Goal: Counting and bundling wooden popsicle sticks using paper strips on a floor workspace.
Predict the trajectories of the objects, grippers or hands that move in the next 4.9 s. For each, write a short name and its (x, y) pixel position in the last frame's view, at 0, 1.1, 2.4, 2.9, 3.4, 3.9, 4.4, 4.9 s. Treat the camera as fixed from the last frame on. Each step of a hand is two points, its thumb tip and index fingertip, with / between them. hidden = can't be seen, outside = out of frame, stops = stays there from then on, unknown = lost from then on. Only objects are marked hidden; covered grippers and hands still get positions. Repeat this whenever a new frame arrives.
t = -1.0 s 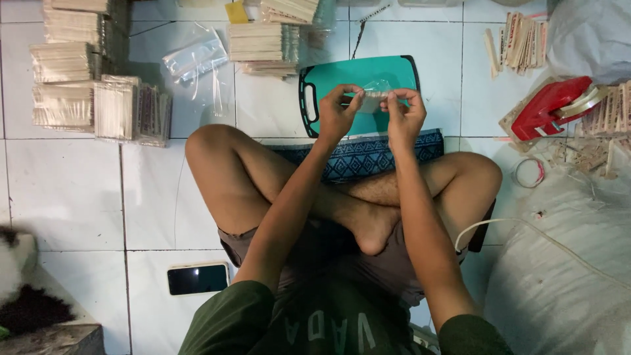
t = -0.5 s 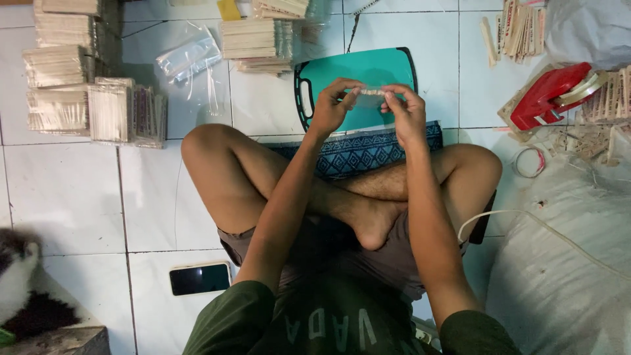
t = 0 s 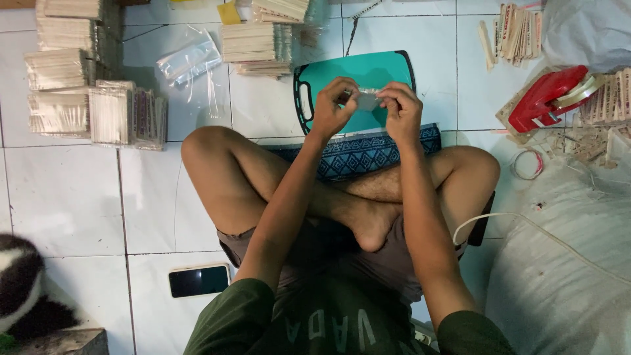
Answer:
plastic-wrapped pack of popsicle sticks: (368, 97) (389, 102) (374, 98) (376, 97) (374, 95) (373, 95) (350, 109) (331, 93)
left hand: (357, 90)/(356, 96) (369, 105)/(366, 97) (369, 100)/(373, 93) (369, 98)/(370, 95) (366, 93)/(375, 90) (366, 96)/(372, 86) (346, 89)/(346, 84) (348, 100)/(327, 69)
right hand: (389, 91)/(377, 96) (560, 122)/(556, 121) (379, 101)/(377, 104) (378, 99)/(374, 112) (376, 104)/(371, 109) (374, 103)/(373, 110) (349, 115)/(354, 113) (326, 138)/(337, 109)

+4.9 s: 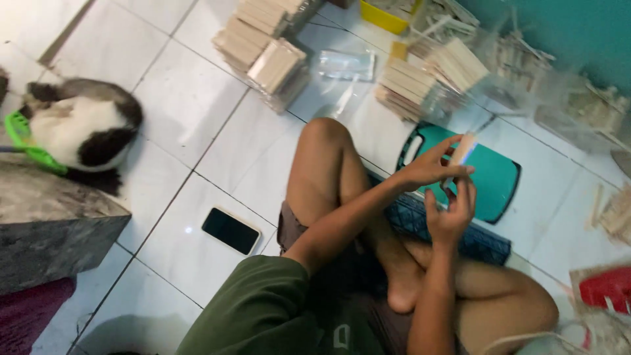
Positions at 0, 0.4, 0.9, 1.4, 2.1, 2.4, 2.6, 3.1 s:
plastic-wrapped pack of popsicle sticks: (461, 154) (298, 10) outside outside stops
left hand: (469, 167)/(460, 134) (290, 4)/outside outside (289, 7)/outside (306, 3)/outside unknown
right hand: (432, 185)/(460, 169) (452, 192)/(463, 182) (448, 193)/(455, 185) (449, 192)/(454, 187) (455, 188)/(459, 184) stops

